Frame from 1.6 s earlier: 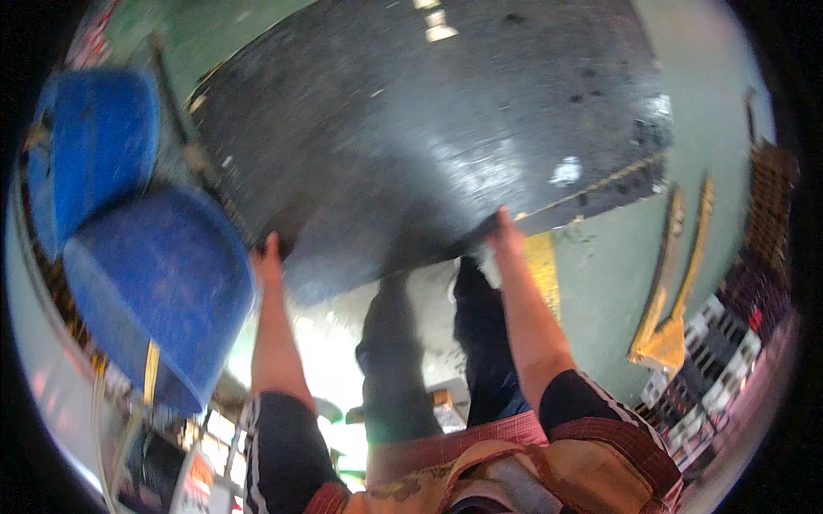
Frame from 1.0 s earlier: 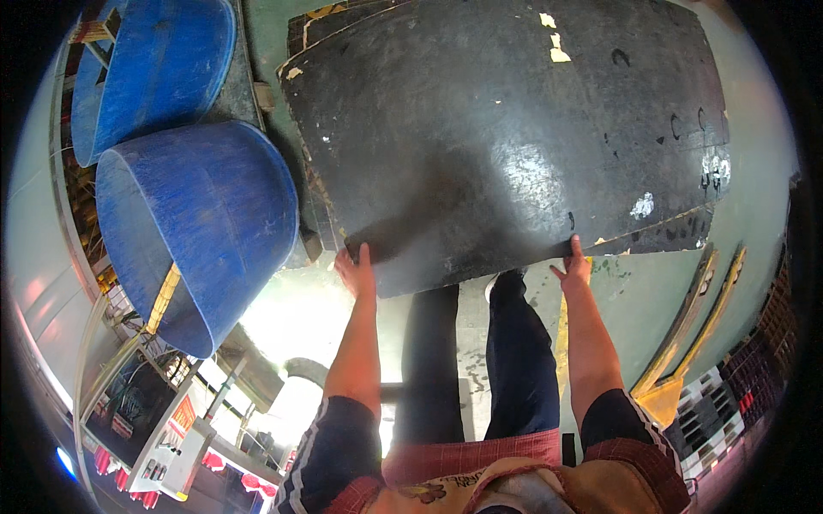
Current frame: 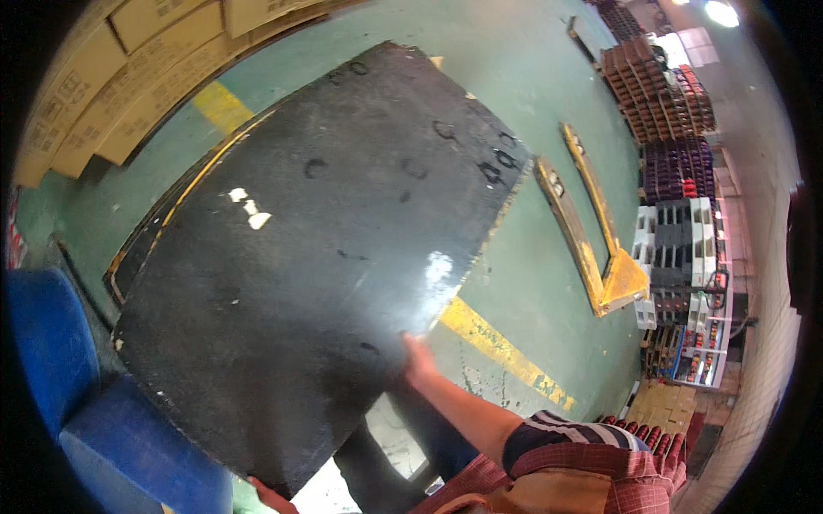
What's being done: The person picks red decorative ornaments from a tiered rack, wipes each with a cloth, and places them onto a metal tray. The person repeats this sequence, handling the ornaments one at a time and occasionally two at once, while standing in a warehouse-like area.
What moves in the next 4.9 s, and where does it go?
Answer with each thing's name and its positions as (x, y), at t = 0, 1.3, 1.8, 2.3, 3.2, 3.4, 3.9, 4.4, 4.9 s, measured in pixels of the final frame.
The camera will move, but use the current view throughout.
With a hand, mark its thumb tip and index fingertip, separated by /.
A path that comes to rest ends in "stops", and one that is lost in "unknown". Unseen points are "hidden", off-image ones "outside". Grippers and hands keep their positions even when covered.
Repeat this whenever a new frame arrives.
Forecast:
large black board: (315, 257) (243, 446) hidden hidden hidden hidden hidden hidden hidden
left hand: (247, 476)/(257, 476) (482, 496)/(479, 492) outside outside outside outside outside outside outside
right hand: (404, 334)/(400, 334) (281, 478)/(275, 468) outside outside outside outside outside outside outside

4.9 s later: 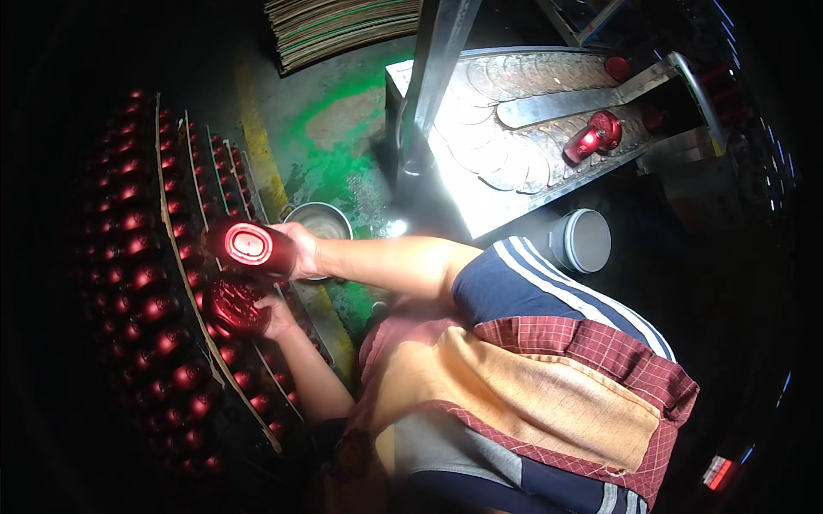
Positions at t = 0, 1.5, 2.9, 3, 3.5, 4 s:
round red bottle: (239, 303) (594, 139) stops
round red bottle: (253, 248) (612, 134) stops
round red bottle: hidden hidden (255, 309) (250, 295) (381, 222) (529, 150)
round red bottle: hidden hidden (263, 255) (255, 256) (375, 208) (571, 132)
left hand: (232, 314)/(230, 283) (506, 184)/(507, 162) (249, 324)/(250, 291) (247, 312)/(239, 288) (310, 232)/(304, 212) (530, 164)/(532, 136)
right hand: (260, 225)/(243, 241) (570, 159)/(571, 144) (265, 233)/(255, 245) (256, 235)/(243, 246) (389, 183)/(365, 182) (558, 140)/(567, 124)

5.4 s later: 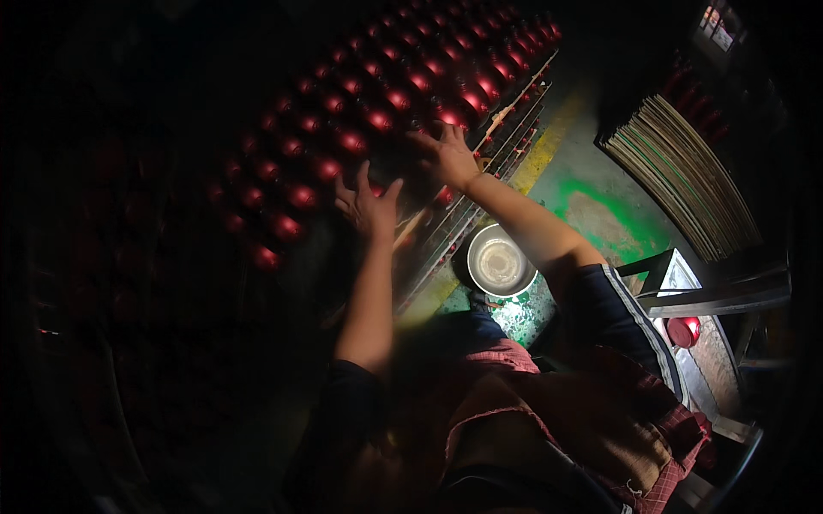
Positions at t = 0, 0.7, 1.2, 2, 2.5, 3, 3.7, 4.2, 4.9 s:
round red bottle: (370, 199) (473, 228) (504, 227) (687, 400) (688, 418) stops
round red bottle: (444, 132) (553, 215) (582, 237) (692, 436) (696, 425) hidden hidden hidden hidden
round red bottle: hidden hidden hidden hidden hidden (256, 269) (293, 309) (487, 239) (613, 350)
round red bottle: hidden hidden hidden hidden hidden hidden (404, 219) (564, 235) (678, 417)
left hand: (396, 186)/(365, 164) (431, 236)/(445, 216) (469, 218)/(505, 210) (663, 396)/(679, 377) (649, 409)/(666, 400) (285, 252)/(260, 239) (286, 334)/(270, 306) (455, 247)/(479, 232) (586, 329)/(598, 301)
right hand: (425, 163)/(411, 132) (563, 206)/(543, 198) (589, 233)/(578, 218) (691, 435)/(702, 436) (690, 432)/(698, 427) (403, 237)/(390, 210) (451, 223)/(459, 189) (543, 230)/(524, 221) (665, 407)/(671, 395)

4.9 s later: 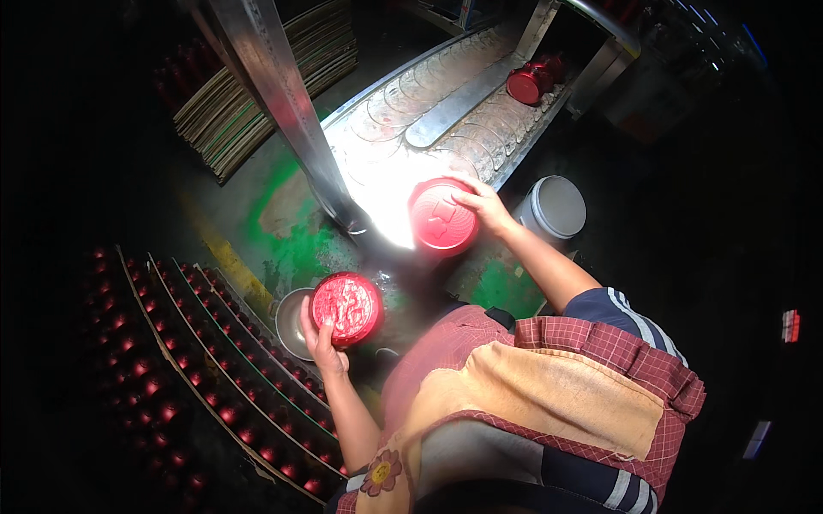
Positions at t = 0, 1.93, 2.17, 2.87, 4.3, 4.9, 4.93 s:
round red bottle: (345, 308) (494, 112) (494, 112) (494, 112) hidden hidden hidden
round red bottle: (444, 216) (524, 71) (524, 71) (524, 71) hidden hidden hidden
round red bottle: hidden outside (260, 485) (241, 389) (471, 151) stops
round red bottle: hidden (148, 463) (163, 413) (189, 341) (458, 238) stops
left hand: (330, 323)/(307, 297) outside (286, 497)/(270, 486) (255, 401)/(247, 369) (267, 459)/(249, 462) outside outside
right hand: (452, 193)/(442, 177) (187, 393)/(167, 384) (226, 322)/(221, 325) (257, 301)/(243, 322) (336, 321)/(316, 311) (210, 480)/(196, 489) (211, 477)/(195, 485)

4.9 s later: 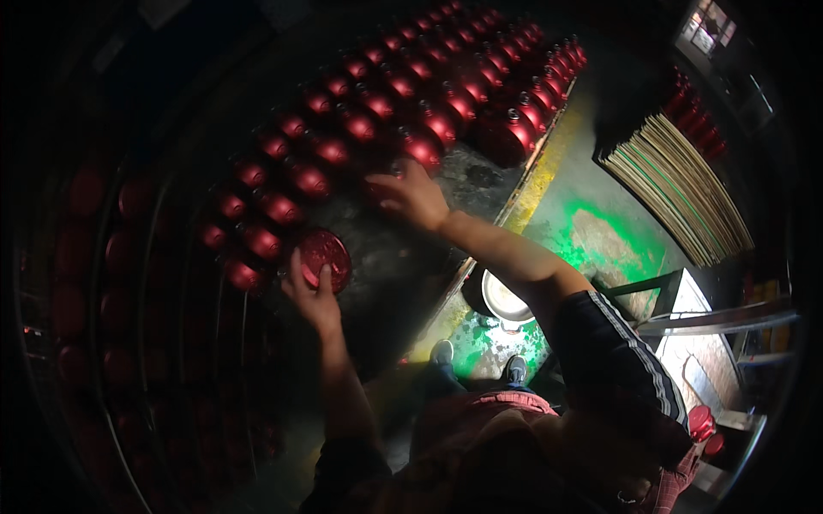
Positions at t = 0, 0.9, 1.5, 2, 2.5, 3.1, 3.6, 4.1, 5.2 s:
round red bottle: (319, 261) (549, 268) (636, 373) (699, 413) (707, 420) stops
round red bottle: (392, 184) (664, 274) (702, 427) (716, 432) (720, 441) stops
round red bottle: (242, 274) hidden hidden hidden hidden (241, 270) (299, 343) (542, 282) (691, 406)
round red bottle: hidden hidden hidden hidden hidden (411, 147) (545, 262) (602, 269) (701, 426)
left hand: (329, 269)/(297, 252) (515, 266)/(544, 251) (614, 349)/(618, 329) (674, 419)/(692, 404) (633, 382)/(642, 363) (259, 263)/(234, 245) (282, 364)/(254, 339) (504, 278)/(540, 265) (672, 407)/(690, 390)
right hand: (390, 206)/(374, 179) (614, 247)/(598, 237) (670, 417)/(673, 407) (685, 409)/(699, 404) (652, 408)/(660, 400) (412, 162)/(399, 132) (564, 261)/(566, 235) (595, 267)/(584, 257) (686, 417)/(697, 414)

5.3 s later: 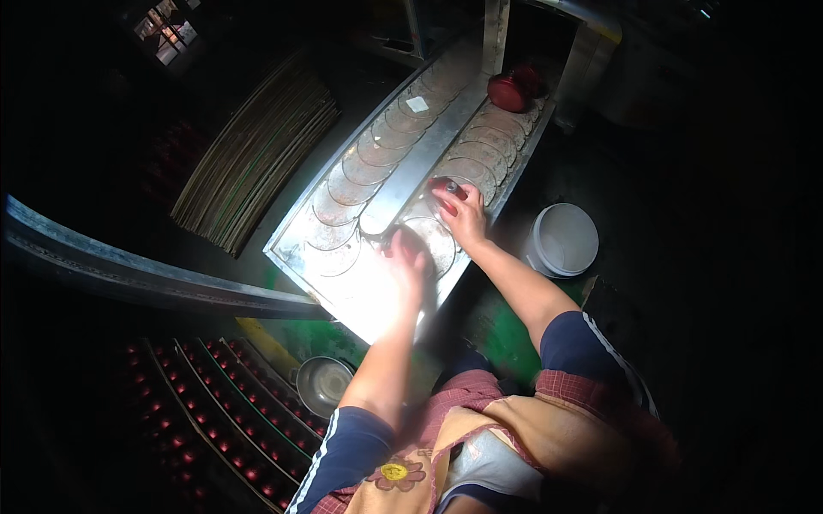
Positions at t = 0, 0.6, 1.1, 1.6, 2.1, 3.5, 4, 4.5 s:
round red bottle: (405, 248) (425, 205) (425, 205) (425, 205) (425, 205) (425, 205) (425, 205) hidden
round red bottle: (447, 195) (452, 174) (452, 174) (452, 174) (452, 174) (452, 174) hidden hidden
round red bottle: hidden hidden hidden (206, 491) (228, 507) (315, 428) (404, 234) (425, 219)
round red bottle: hidden hidden hidden (189, 458) (206, 450) (389, 374) (439, 192) (445, 194)
left hand: (422, 256)/(398, 230) (340, 400)/(332, 387) outside (203, 480)/(196, 487) (233, 506)/(226, 508) (298, 434)/(291, 412) (426, 242)/(405, 215) (386, 345)/(369, 326)
right hand: (441, 212)/(436, 193) (421, 323)/(411, 312) (235, 460)/(219, 457) (201, 468)/(194, 468) (211, 447)/(197, 435) (404, 335)/(397, 329) (433, 203)/(428, 190) (443, 271)/(434, 258)

